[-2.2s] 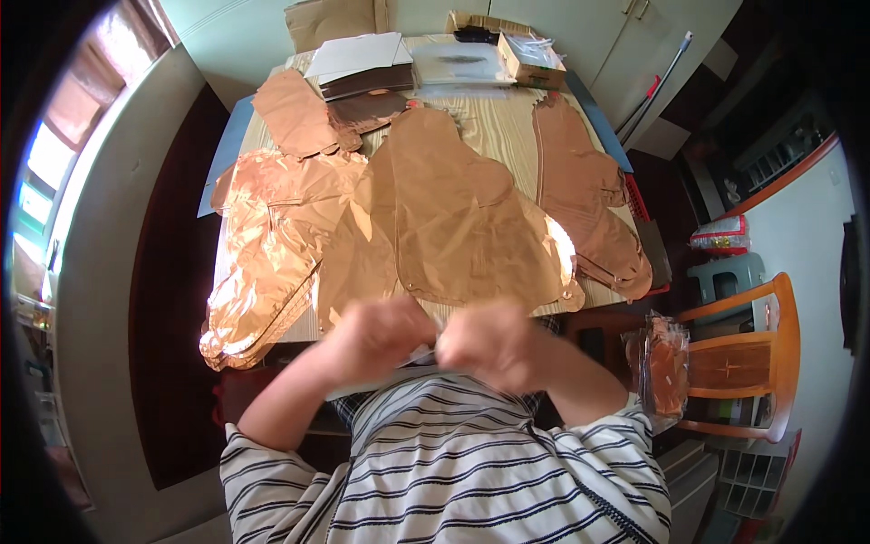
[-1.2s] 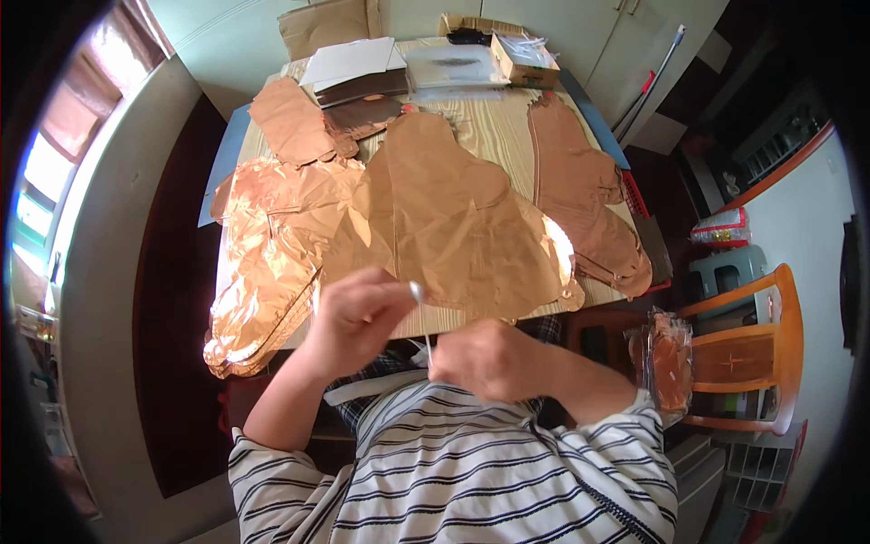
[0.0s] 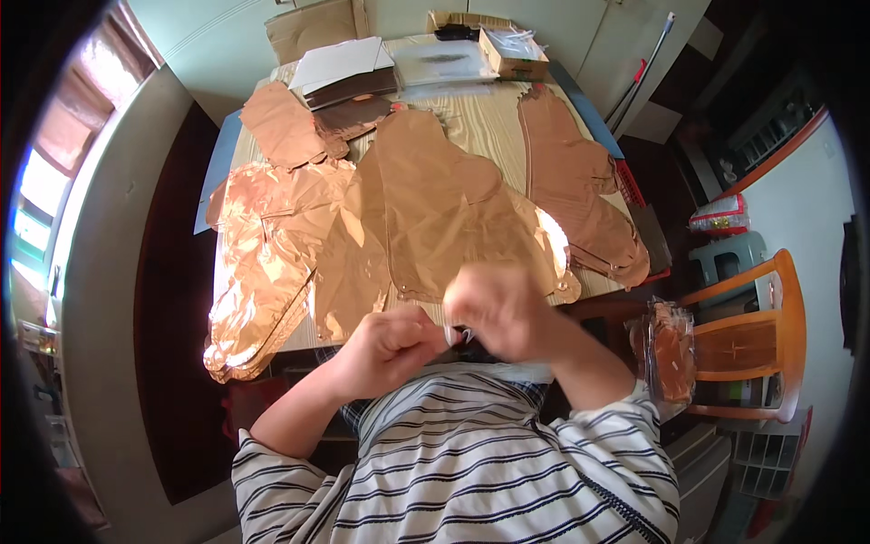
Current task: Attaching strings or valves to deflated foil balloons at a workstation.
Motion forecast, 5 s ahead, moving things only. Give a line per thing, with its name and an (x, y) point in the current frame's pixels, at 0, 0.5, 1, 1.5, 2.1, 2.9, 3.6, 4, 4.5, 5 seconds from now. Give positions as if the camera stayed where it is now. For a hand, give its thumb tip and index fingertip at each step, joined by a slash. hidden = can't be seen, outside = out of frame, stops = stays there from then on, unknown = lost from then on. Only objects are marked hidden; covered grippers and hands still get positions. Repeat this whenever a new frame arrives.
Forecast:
white ribbon: (449, 335) (439, 311) (422, 290) (434, 305) (440, 326) (466, 314) (484, 288) (510, 107) (496, 98) (496, 98)
left hand: (429, 333)/(443, 326) (428, 324)/(439, 318) (420, 310)/(432, 303) (427, 316)/(444, 306) (441, 338)/(443, 338) (465, 329)/(464, 330) (479, 296)/(483, 292) (439, 213)/(448, 211) (397, 259)/(409, 252) (396, 377)/(403, 373)
right hand: (448, 325)/(444, 323) (443, 343)/(449, 342) (436, 325)/(441, 325) (438, 327)/(440, 327) (472, 295)/(484, 301) (474, 319)/(471, 308) (492, 290)/(492, 280) (504, 106)/(510, 109) (510, 96)/(513, 101) (523, 525)/(528, 503)

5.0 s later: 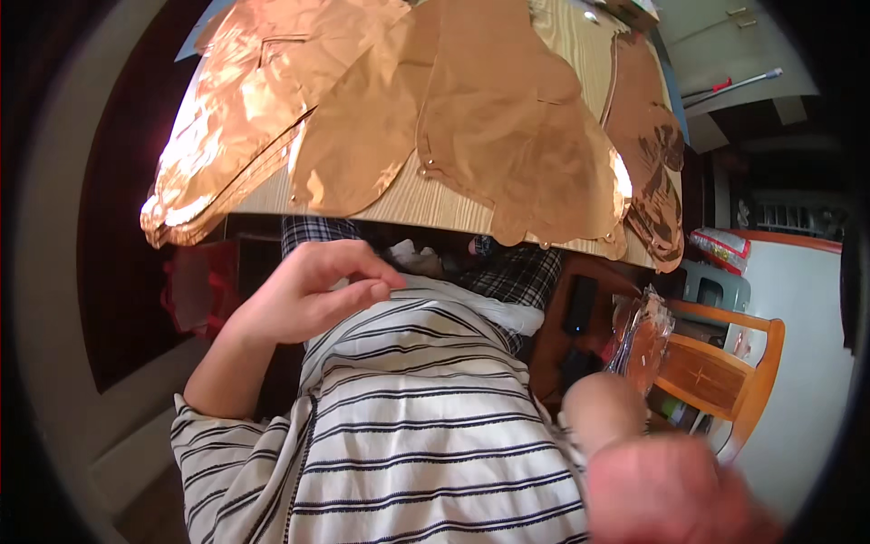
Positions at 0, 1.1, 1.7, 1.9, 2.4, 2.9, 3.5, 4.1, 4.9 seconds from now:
white ribbon: hidden hidden hidden hidden (403, 251) (417, 313) (458, 283) (451, 303) (449, 293)
left hand: (386, 285)/(394, 281) (396, 262)/(394, 261) (394, 263)/(394, 259) (393, 268)/(390, 264) (396, 249)/(397, 250) (400, 301)/(411, 294) (424, 273)/(450, 273) (417, 296)/(447, 293) (417, 293)/(448, 287)
right hand: outside (441, 274)/(441, 271) (415, 266)/(419, 261) (417, 269)/(419, 264) (418, 258)/(417, 256) (421, 289)/(384, 297) (446, 327)/(461, 324) (450, 333)/(463, 325) (452, 312)/(461, 306)

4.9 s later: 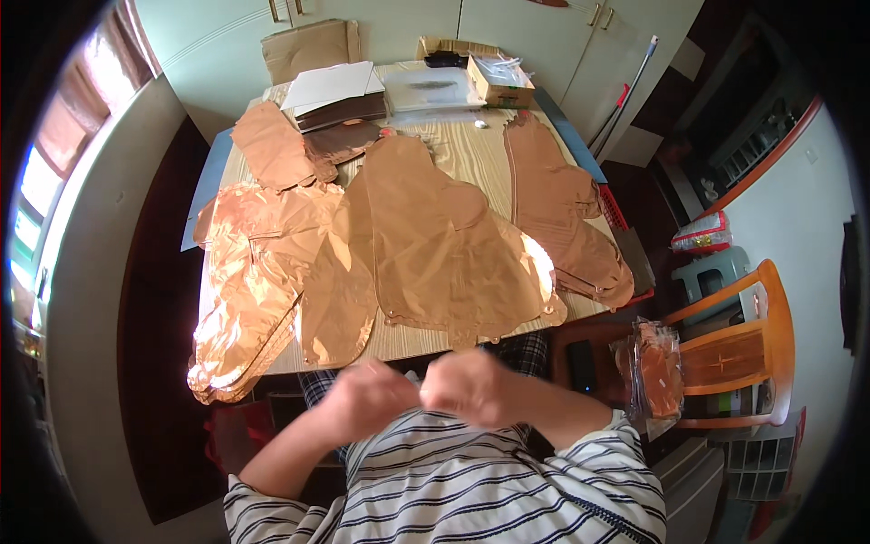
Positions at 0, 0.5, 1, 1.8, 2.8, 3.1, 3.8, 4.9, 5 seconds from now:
white ribbon: (419, 392) (412, 375) (407, 347) (419, 363) (446, 386) (443, 386) (425, 357) (429, 359) (423, 354)
left hand: (403, 399)/(416, 388) (402, 387)/(414, 377) (409, 382)/(420, 374) (417, 384)/(427, 378) (425, 392)/(442, 382) (425, 392)/(437, 387) (415, 367)/(428, 359) (423, 369)/(438, 362) (418, 362)/(433, 354)
right hand: (421, 402)/(428, 398) (426, 421)/(432, 416) (423, 386)/(432, 387) (430, 372)/(437, 376) (440, 365)/(446, 369) (441, 359)/(447, 363) (433, 382)/(436, 382) (438, 333)/(443, 332) (448, 327)/(446, 325)

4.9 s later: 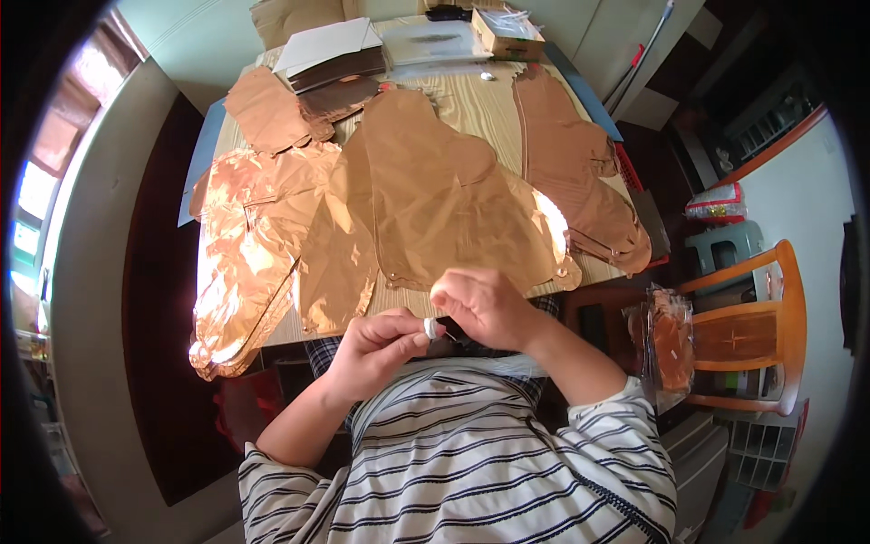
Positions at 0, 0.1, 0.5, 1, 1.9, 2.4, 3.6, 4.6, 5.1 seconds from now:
white ribbon: (431, 328) (424, 323) (418, 300) (442, 303) (467, 246) (506, 75) hidden (496, 78) (496, 78)
white ribbon: hidden hidden hidden hidden hidden hidden hidden (418, 353) (402, 384)
left hand: (425, 339)/(440, 331) (418, 332)/(435, 323) (414, 314)/(428, 306) (440, 318)/(439, 315) (460, 251)/(465, 262) (434, 204)/(443, 202) (398, 362)/(397, 358) (415, 364)/(416, 358) (385, 393)/(389, 392)
right hand: (440, 300)/(446, 299) (451, 293)/(449, 291) (431, 325)/(429, 309) (449, 303)/(454, 292) (476, 255)/(478, 243) (507, 81)/(509, 80) (446, 349)/(449, 346) (422, 350)/(417, 350) (411, 374)/(414, 376)

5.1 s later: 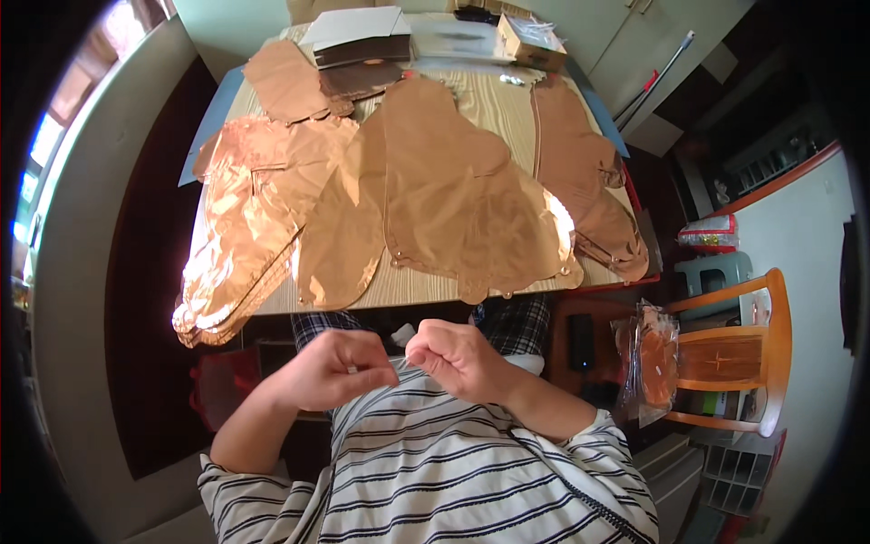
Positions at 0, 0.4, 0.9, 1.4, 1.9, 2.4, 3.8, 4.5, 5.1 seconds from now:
white ribbon: (402, 363) (447, 359) (433, 342) (422, 328) (409, 282) (419, 291) (446, 321) (444, 322) (441, 307)
left hand: (384, 371)/(388, 371) (425, 365)/(438, 359) (413, 336)/(430, 329) (407, 319)/(426, 305) (414, 325)/(430, 310) (412, 334)/(432, 324) (430, 336)/(443, 328) (430, 339)/(447, 331) (430, 327)/(441, 319)
right hand: (413, 353)/(414, 357) (438, 351)/(446, 346) (438, 366)/(447, 363) (435, 360)/(443, 359) (439, 351)/(447, 346) (445, 336)/(452, 334) (450, 337)/(456, 340) (451, 322)/(454, 327) (435, 344)/(438, 343)

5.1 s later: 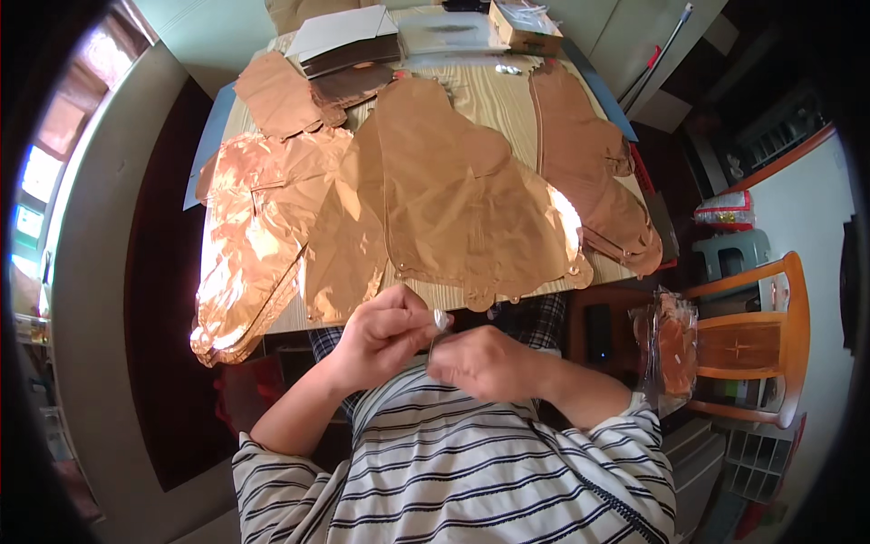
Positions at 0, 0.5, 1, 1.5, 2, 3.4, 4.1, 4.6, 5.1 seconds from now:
white ribbon: (442, 320) (447, 328) (449, 325) (452, 337) (444, 325) (513, 83) (510, 76) stops
left hand: (433, 339)/(443, 331) (436, 337)/(445, 333) (440, 334)/(444, 331) (443, 342)/(451, 341) (434, 331)/(444, 340) (441, 198)/(451, 195) (397, 375)/(412, 367) (423, 364)/(421, 354) (410, 356)/(412, 354)
right hand: (437, 357)/(441, 356) (449, 332)/(458, 330) (445, 325)/(452, 323) (449, 324)/(468, 323) (472, 321)/(473, 313) (513, 81)/(517, 82) (543, 304)/(542, 303) (453, 354)/(455, 348) (443, 356)/(443, 349)

